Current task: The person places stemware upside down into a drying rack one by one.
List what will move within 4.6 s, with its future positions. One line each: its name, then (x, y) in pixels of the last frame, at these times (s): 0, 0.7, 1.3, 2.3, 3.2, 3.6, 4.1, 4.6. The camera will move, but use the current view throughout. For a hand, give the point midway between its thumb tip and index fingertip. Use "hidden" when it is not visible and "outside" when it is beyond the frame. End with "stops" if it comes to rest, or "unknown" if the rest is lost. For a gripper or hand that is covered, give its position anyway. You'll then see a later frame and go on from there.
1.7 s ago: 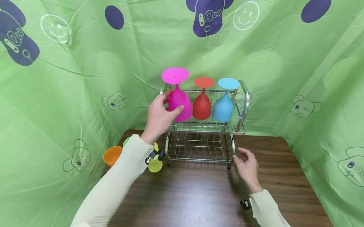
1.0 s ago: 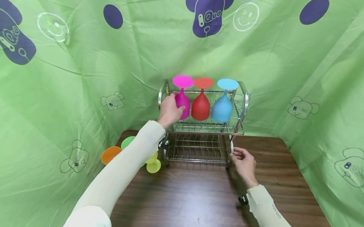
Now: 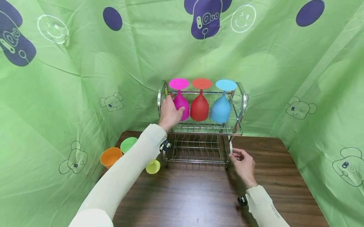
yellow plastic goblet: (153, 166) (153, 166) (153, 166) (149, 155) (148, 156) (155, 158) (173, 165) (195, 177)
left hand: (177, 101) (153, 120) (134, 156) (145, 158) (144, 160) (150, 163) (170, 167) (191, 177)
right hand: (231, 153) (231, 153) (231, 153) (231, 154) (231, 155) (226, 155) (214, 165) (204, 177)

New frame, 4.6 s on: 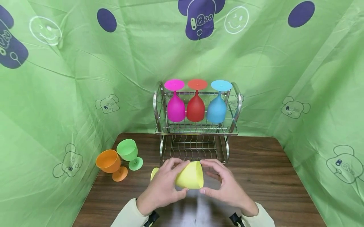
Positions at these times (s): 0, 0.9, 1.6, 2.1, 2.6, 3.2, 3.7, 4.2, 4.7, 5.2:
yellow plastic goblet: (189, 176) (194, 181) (191, 171) (189, 168) (190, 170) (186, 169) (184, 168) (183, 164) (186, 161) (184, 155)
left hand: (187, 178) (193, 182) (180, 174) (177, 171) (182, 170) (181, 170) (182, 168) (182, 163) (182, 159) (180, 153)
right hand: (200, 177) (201, 180) (207, 173) (207, 169) (205, 170) (211, 167) (223, 157) (226, 154) stops

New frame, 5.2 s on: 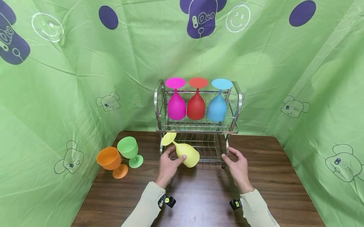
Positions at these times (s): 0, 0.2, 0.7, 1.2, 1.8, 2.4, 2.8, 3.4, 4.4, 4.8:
yellow plastic goblet: (185, 153) (186, 151) (189, 146) (193, 142) (203, 142) (209, 142) stops
left hand: (181, 151) (181, 150) (184, 143) (191, 141) (203, 141) (209, 141) (209, 141) (205, 142) (146, 151) (128, 156)

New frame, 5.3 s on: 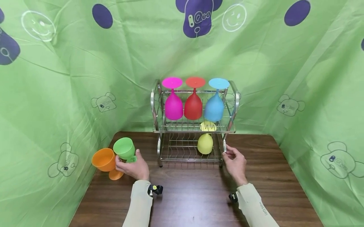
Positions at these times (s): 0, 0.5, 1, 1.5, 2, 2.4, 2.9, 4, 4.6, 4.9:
green plastic goblet: (125, 149) (125, 149) (128, 150) (136, 150) (154, 159) (176, 171) (190, 181) (189, 174) (188, 169) (188, 170)
left hand: (125, 153) (122, 150) (124, 151) (132, 151) (152, 159) (176, 170) (191, 182) (187, 172) (175, 173) (181, 171)
right hand: (225, 150) (225, 151) (225, 151) (224, 151) (220, 155) (208, 168) (197, 180) (201, 178) (204, 172) (204, 173)

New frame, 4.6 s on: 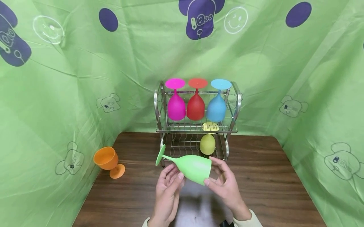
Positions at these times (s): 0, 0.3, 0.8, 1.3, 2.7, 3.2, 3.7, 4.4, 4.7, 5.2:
green plastic goblet: (191, 168) (191, 169) (190, 168) (186, 166) (183, 150) (184, 145) (186, 145) (192, 146) stops
left hand: (177, 171) (183, 170) (183, 169) (181, 167) (181, 151) (182, 146) (184, 145) (190, 147) (190, 147) (185, 148)
right hand: (206, 171) (206, 172) (205, 171) (214, 165) (227, 153) stops

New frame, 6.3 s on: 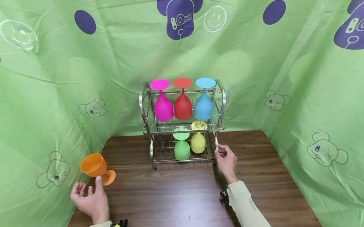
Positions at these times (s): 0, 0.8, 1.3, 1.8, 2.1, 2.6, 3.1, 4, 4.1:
orange plastic goblet: (96, 167) (94, 165) (95, 165) (108, 166) (130, 166) (164, 167) (184, 174) (185, 173) (185, 170)
left hand: (86, 181) (92, 167) (93, 167) (105, 167) (126, 166) (164, 168) (183, 175) (186, 173) (185, 171)
right hand: (216, 149) (217, 149) (216, 150) (216, 150) (215, 151) (202, 161) (189, 175) (191, 172) (193, 171)

